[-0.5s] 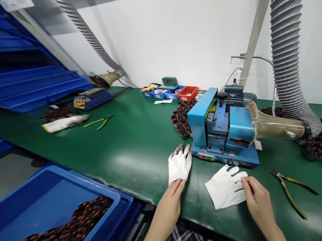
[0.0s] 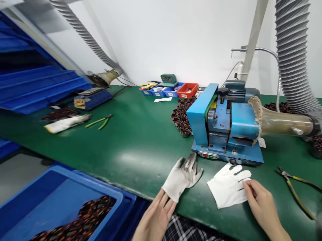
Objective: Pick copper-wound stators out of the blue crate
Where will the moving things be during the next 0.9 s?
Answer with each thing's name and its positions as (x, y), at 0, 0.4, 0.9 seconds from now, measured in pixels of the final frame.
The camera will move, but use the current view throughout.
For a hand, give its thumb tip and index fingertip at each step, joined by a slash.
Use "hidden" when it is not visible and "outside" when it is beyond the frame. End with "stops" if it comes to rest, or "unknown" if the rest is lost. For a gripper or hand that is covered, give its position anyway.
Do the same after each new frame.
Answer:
left hand: (154, 198)/(163, 184) (159, 202)/(157, 190) (220, 210)/(229, 204)
right hand: (245, 186)/(244, 189) (211, 198)/(214, 191) (222, 191)/(221, 199)

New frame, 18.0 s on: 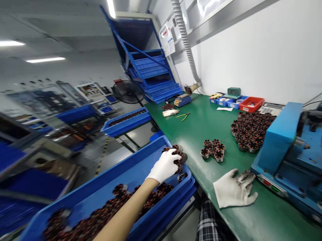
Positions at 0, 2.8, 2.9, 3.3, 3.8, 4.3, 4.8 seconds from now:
bunch of copper-wound stators: (176, 157) (159, 155) (158, 153) (157, 151) (157, 159) (157, 178) (156, 171)
left hand: (173, 164)/(181, 159) (162, 162)/(168, 159) (160, 161)/(167, 160) (158, 160)/(165, 158) (158, 169)/(166, 163) (155, 182)/(162, 173) (152, 178)/(160, 169)
right hand: (244, 193)/(251, 180) (238, 171)/(250, 169) unknown

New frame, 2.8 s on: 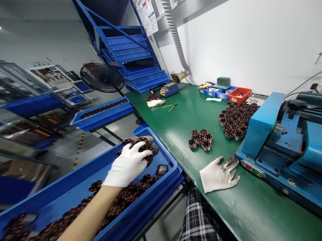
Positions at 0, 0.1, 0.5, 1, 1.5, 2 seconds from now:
bunch of copper-wound stators: (141, 149) (139, 146) (138, 145) (140, 153) (140, 172) (139, 165)
left hand: (145, 156)/(152, 153) (142, 155)/(150, 153) (139, 154)/(148, 152) (140, 164)/(150, 157) (137, 177)/(146, 167) (135, 173)/(144, 163)

